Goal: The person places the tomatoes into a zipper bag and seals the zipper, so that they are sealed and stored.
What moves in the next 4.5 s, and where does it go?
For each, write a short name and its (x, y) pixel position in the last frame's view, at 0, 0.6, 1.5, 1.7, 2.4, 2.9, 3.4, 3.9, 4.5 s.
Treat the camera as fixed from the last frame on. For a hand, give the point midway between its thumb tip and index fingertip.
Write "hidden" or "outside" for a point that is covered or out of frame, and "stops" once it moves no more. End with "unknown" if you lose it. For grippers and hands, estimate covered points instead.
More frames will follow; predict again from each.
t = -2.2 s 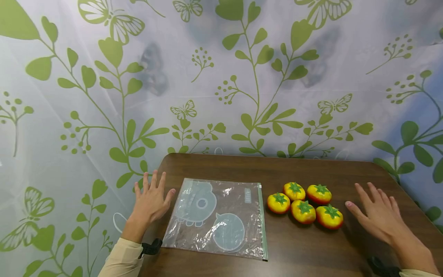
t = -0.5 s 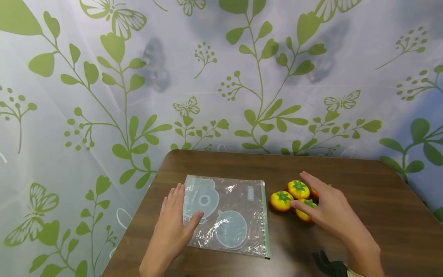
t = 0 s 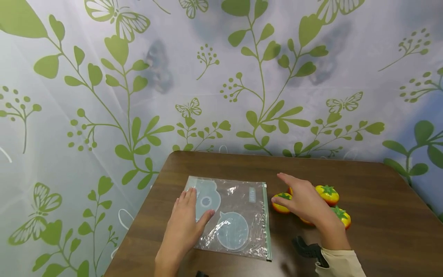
clear plastic zipper bag: (221, 216) (221, 216) (221, 215) (219, 215) (216, 216) (215, 213) (213, 210) (210, 212) (210, 212)
left hand: (207, 202) (208, 206) (211, 216) (208, 215) (205, 214) (205, 215) (205, 216) (207, 206) (241, 214)
right hand: (278, 188) (270, 193) (268, 197) (268, 197) (266, 207) (256, 198) stops

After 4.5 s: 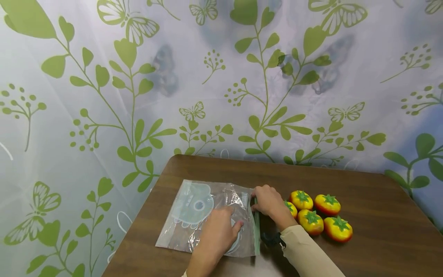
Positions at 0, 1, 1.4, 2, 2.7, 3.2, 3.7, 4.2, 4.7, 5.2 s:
left hand: (243, 220) (261, 228) (255, 229) (251, 230) (247, 225) (245, 221) stops
right hand: (255, 204) (255, 204) (255, 204) (254, 204) (254, 203) (266, 203) (291, 205) (319, 210) (342, 216) (354, 222)

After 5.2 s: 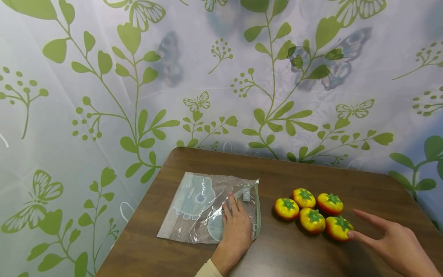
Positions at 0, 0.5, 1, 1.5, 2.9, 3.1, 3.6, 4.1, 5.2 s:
yellow-red toy tomato: (339, 229) (339, 229) (339, 228) (340, 228) (334, 219) (323, 215) (298, 207) (281, 200) (248, 202)
right hand: (357, 223) (356, 227) (348, 227) (346, 226) (342, 217) (332, 213) (305, 206) (285, 199) (252, 203)

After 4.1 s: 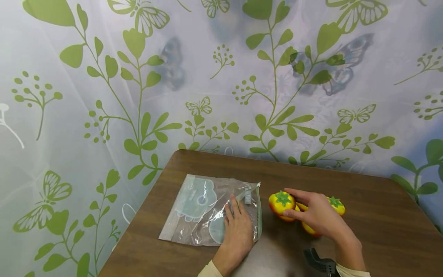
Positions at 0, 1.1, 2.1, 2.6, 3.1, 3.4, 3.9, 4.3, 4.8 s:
yellow-red toy tomato: (282, 203) (249, 205) (239, 202) (229, 201) stops
right hand: (286, 202) (253, 206) (244, 203) (241, 204) (259, 201) (277, 197) (314, 197) (341, 200) (349, 206)

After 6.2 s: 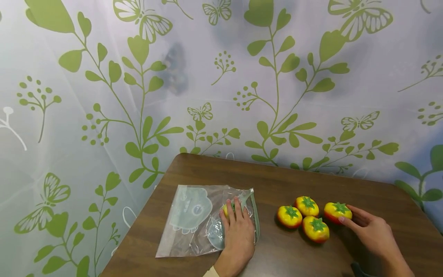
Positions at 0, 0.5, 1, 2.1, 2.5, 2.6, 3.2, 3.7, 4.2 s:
yellow-red toy tomato: (338, 213) (346, 212) (337, 210) (289, 206) (274, 207) (270, 208) (258, 212) (255, 214) (251, 215)
right hand: (349, 211) (358, 210) (349, 209) (296, 205) (281, 206) (277, 206) (263, 211) (259, 214) (256, 215)

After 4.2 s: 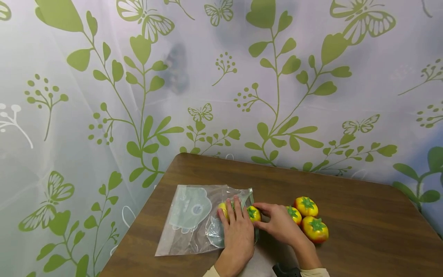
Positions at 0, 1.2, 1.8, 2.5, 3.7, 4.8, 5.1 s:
yellow-red toy tomato: (251, 215) (243, 217) (224, 220) stops
right hand: (255, 215) (250, 217) (241, 219) (252, 217) (310, 218) (325, 230) (324, 231)

